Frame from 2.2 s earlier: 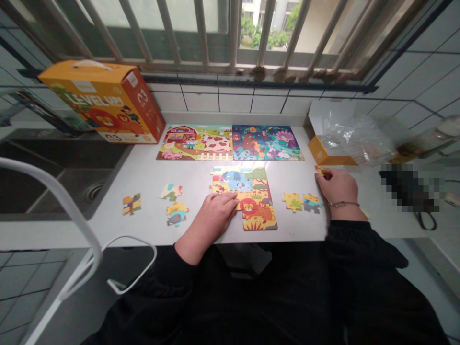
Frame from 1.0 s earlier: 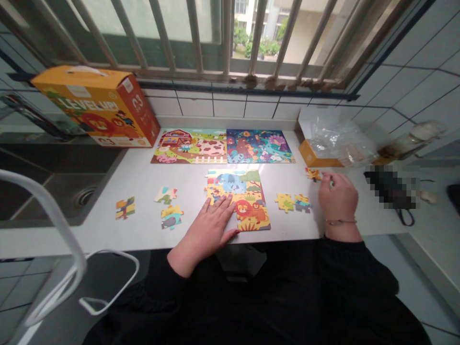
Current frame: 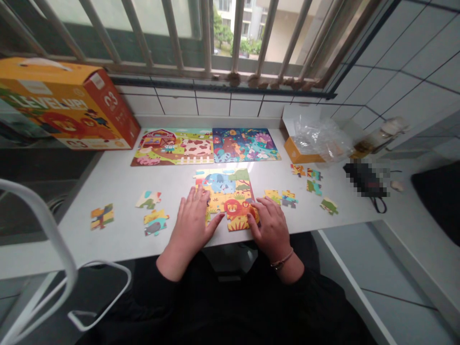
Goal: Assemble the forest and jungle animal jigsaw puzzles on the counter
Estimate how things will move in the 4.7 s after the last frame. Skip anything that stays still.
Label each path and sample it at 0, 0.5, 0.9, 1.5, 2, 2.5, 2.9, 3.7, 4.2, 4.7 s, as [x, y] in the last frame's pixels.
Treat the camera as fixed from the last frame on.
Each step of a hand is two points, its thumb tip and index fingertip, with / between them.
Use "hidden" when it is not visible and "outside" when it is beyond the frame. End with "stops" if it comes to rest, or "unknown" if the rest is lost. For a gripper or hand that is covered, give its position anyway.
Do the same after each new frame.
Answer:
yellow puzzle piece with green grass: [273, 197] [273, 197] [273, 197] [273, 197] [273, 197] [271, 197] [267, 201] [236, 215] [220, 226] [214, 225]
left hand: [221, 214]/[210, 192] [225, 223]/[225, 212] [224, 223]/[225, 212] [223, 220]/[224, 204] [197, 214]/[197, 205] [199, 216]/[199, 208] [200, 216]/[200, 211] [200, 216]/[200, 212] stops
right hand: [250, 215]/[251, 205] [252, 215]/[251, 214] [254, 215]/[253, 205] [257, 213]/[258, 205] [271, 212]/[276, 200] [273, 201]/[277, 198] [277, 203]/[272, 199] [244, 223]/[240, 206] [224, 234]/[222, 219] [222, 232]/[219, 223]

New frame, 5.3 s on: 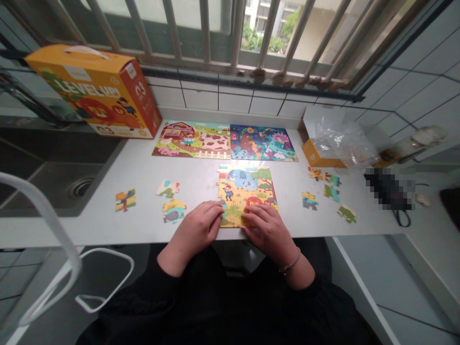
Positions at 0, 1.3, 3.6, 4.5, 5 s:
pale sky and treetop puzzle piece: [168, 189] [194, 179] [221, 169] stops
orange puzzle piece with tree trunk: [126, 200] [126, 200] [132, 198] [186, 183] [186, 183]
yellow and blue hippo body puzzle piece: [174, 212] [174, 212] [174, 212] [180, 210] [196, 211]
left hand: [219, 217]/[226, 213] [196, 186]/[197, 172] [139, 199]/[130, 201] [180, 209]/[168, 193] [191, 220]/[187, 217]
right hand: [243, 227]/[240, 219] [251, 224]/[251, 216] [255, 221]/[251, 217] stops

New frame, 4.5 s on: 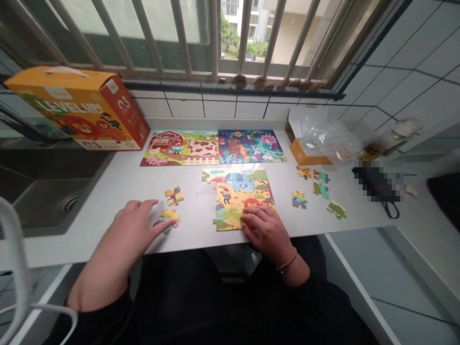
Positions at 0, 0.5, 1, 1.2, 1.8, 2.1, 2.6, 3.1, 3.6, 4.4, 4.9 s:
yellow and blue hippo body puzzle piece: [170, 219] [186, 219] [196, 200] [200, 197] [202, 196] [204, 194] [196, 198] [186, 202] stops
orange giraffe puzzle piece: [304, 172] [304, 172] [304, 172] [304, 172] [304, 172] [304, 172] [305, 173] [266, 179] [210, 188] [208, 188] [206, 190]
left hand: [170, 218]/[158, 203] [181, 230]/[177, 226] [199, 206]/[192, 206] [202, 203]/[194, 203] [201, 206]/[202, 205] [205, 209]/[211, 203] [197, 201]/[196, 203] [201, 203]/[199, 202] [208, 209]/[208, 200] [209, 210]/[209, 198] [188, 199]/[188, 194]
right hand: [245, 224]/[241, 220] [245, 224]/[241, 220] [245, 225]/[240, 220] [246, 224]/[241, 220] [271, 210]/[266, 206] [304, 183]/[305, 178] [301, 177]/[306, 171] [260, 180]/[262, 175] [213, 188]/[215, 181] [211, 194]/[211, 189] [211, 195]/[211, 191]

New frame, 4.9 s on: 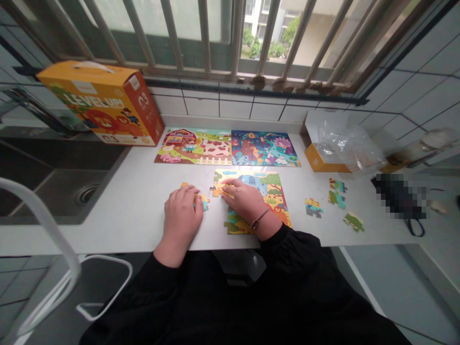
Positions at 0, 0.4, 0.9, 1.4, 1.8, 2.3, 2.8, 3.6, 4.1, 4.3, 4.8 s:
orange puzzle piece with tree trunk: [185, 187] [185, 190] [183, 194] [193, 200] [205, 215] [201, 211] [214, 215] [204, 207] [204, 190] stops
yellow and blue hippo body puzzle piece: [203, 202] [203, 202] [197, 208] [195, 245] [243, 210] [258, 199] stops
left hand: [200, 198]/[200, 192] [186, 197]/[183, 191] [187, 197]/[183, 189] [194, 200]/[191, 194] [203, 206]/[206, 200] [206, 214]/[199, 206] [208, 221]/[213, 203] [201, 212]/[207, 199] [200, 196]/[207, 192] [202, 194]/[208, 187] [201, 193]/[206, 185]
right hand: [223, 195]/[222, 191] [225, 194]/[224, 195] [205, 227]/[203, 214] [206, 253]/[209, 255] [250, 214]/[244, 214] [260, 203]/[257, 201] stops

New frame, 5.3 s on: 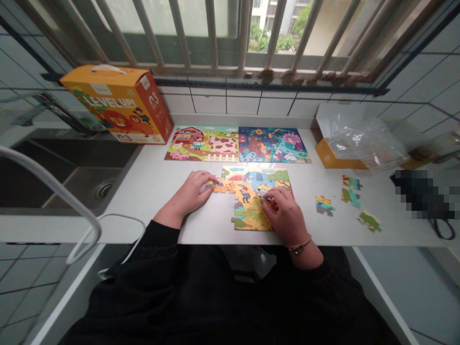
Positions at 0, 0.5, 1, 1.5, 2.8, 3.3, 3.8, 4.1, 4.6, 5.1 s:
yellow and blue hippo body puzzle piece: [263, 194] [259, 196] [255, 199] [253, 200] [228, 203] stops
yellow, blue and grey puzzle piece: [325, 205] [325, 205] [325, 205] [325, 205] [325, 205] [325, 205] [325, 205] [324, 203] [323, 203] [288, 203]
left hand: [212, 188]/[217, 183] [215, 190]/[221, 188] [214, 192]/[221, 191] [220, 195]/[222, 190] [225, 210]/[230, 200] [225, 211]/[230, 203] [228, 211]/[230, 203] [228, 211]/[230, 202] stops
right hand: [265, 200]/[263, 199] [262, 202]/[260, 201] [259, 203]/[261, 200] [255, 206]/[259, 200] [257, 205]/[257, 208] [257, 205]/[257, 209] [263, 203]/[262, 206] [311, 203]/[318, 197] [318, 208]/[328, 199] [285, 203]/[284, 204]

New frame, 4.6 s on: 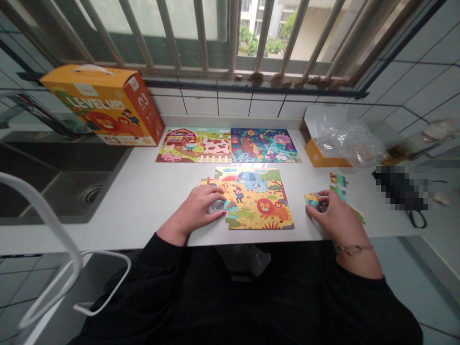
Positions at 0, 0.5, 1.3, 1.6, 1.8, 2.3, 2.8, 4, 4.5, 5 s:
yellow, blue and grey puzzle piece: [313, 200] [281, 201] [247, 204] [245, 204] [223, 204] [203, 204] stops
green and teal pond edge puzzle piece: [338, 180] [338, 180] [336, 177] [335, 176] [334, 175] [331, 173] [329, 172] [270, 185] [226, 210] [206, 220]
left hand: [226, 212]/[226, 203] [226, 212]/[226, 202] [251, 211]/[248, 192] [248, 210]/[248, 197] [228, 208]/[228, 196] [206, 209]/[211, 203] [209, 209]/[212, 204] [203, 207]/[211, 201] [193, 201]/[207, 195] [194, 201]/[207, 196]
right hand: [309, 206]/[318, 196] [277, 201]/[277, 202] [317, 183]/[326, 179] [326, 178]/[344, 175] [330, 177]/[343, 175] [326, 174]/[337, 174] [321, 173]/[328, 175] [264, 186]/[266, 183] [231, 211]/[228, 211] [210, 227]/[209, 226]

